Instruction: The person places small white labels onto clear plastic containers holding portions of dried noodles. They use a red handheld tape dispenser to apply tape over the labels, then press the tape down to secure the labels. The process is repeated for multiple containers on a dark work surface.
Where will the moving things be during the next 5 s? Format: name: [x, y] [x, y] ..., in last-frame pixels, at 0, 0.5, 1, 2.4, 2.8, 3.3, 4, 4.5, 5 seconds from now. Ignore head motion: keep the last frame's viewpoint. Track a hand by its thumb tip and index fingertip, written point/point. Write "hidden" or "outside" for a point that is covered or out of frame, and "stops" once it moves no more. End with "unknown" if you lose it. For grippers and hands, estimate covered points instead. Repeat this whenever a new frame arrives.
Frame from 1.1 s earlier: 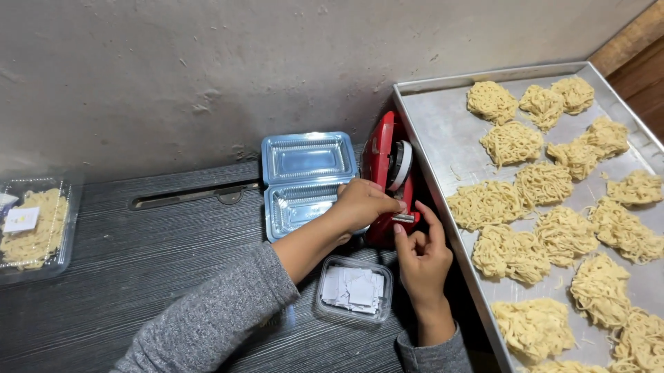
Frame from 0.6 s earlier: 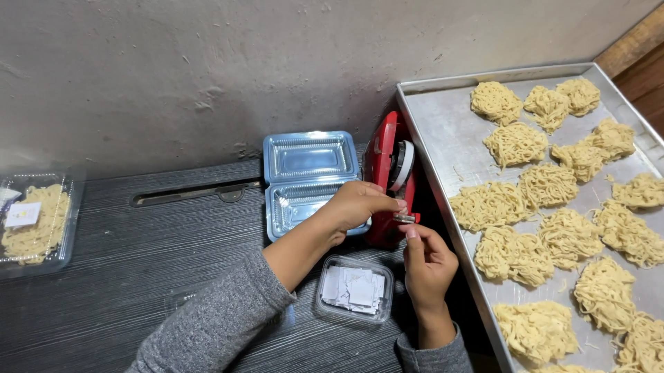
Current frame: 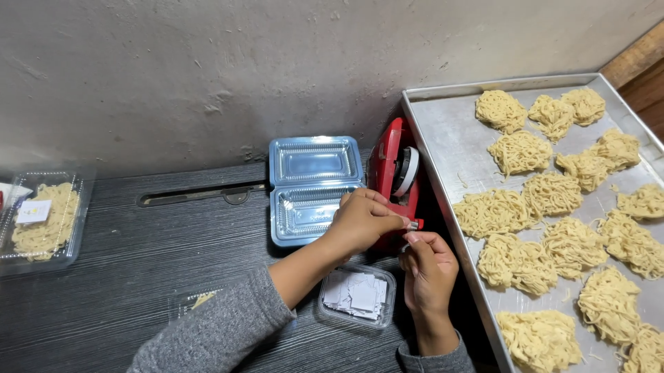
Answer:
strip of clear tape: [408, 229] [402, 231] [403, 233] [326, 317] [228, 339] [206, 319] [201, 338] [185, 343] [186, 335]
left hand: [409, 221]/[404, 224] [395, 226]/[398, 219] [403, 230]/[402, 207] [318, 312]/[322, 303] [206, 341]/[203, 345] [186, 327]/[183, 328] [173, 344]/[168, 347] [147, 353]/[149, 352] [171, 347]/[171, 339]
right hand: [411, 235]/[409, 241] [407, 235]/[408, 254] [407, 232]/[404, 250] [334, 319]/[341, 332] [249, 335]/[249, 345] [215, 316]/[213, 314] [217, 345]/[215, 335] [218, 346]/[220, 345] outside/[205, 327]

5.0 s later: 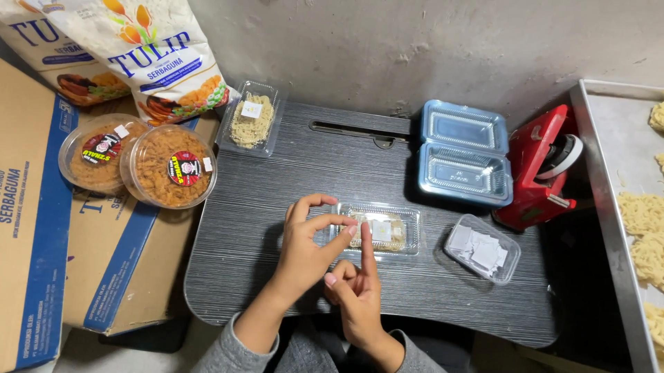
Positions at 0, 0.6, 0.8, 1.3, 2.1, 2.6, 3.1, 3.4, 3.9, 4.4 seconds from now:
strip of clear tape: [360, 225] [366, 218] [368, 219] [370, 218] [372, 222] [373, 226] [376, 229] stops
left hand: [354, 228]/[354, 223] [371, 210]/[381, 205] [376, 211]/[384, 210] [375, 212]/[381, 214] [374, 222]/[380, 216] [373, 227]/[380, 217] [375, 227]/[382, 215] [359, 231]/[377, 211] [367, 234]/[377, 190] [367, 225]/[376, 185]
right hand: [331, 276]/[367, 227] [327, 274]/[364, 230] [328, 273]/[363, 229] [332, 274]/[364, 230] [341, 275]/[362, 230] [346, 277]/[358, 231] [362, 267]/[341, 236] [354, 288]/[336, 267] [408, 270]/[412, 250] [380, 259]/[395, 226]

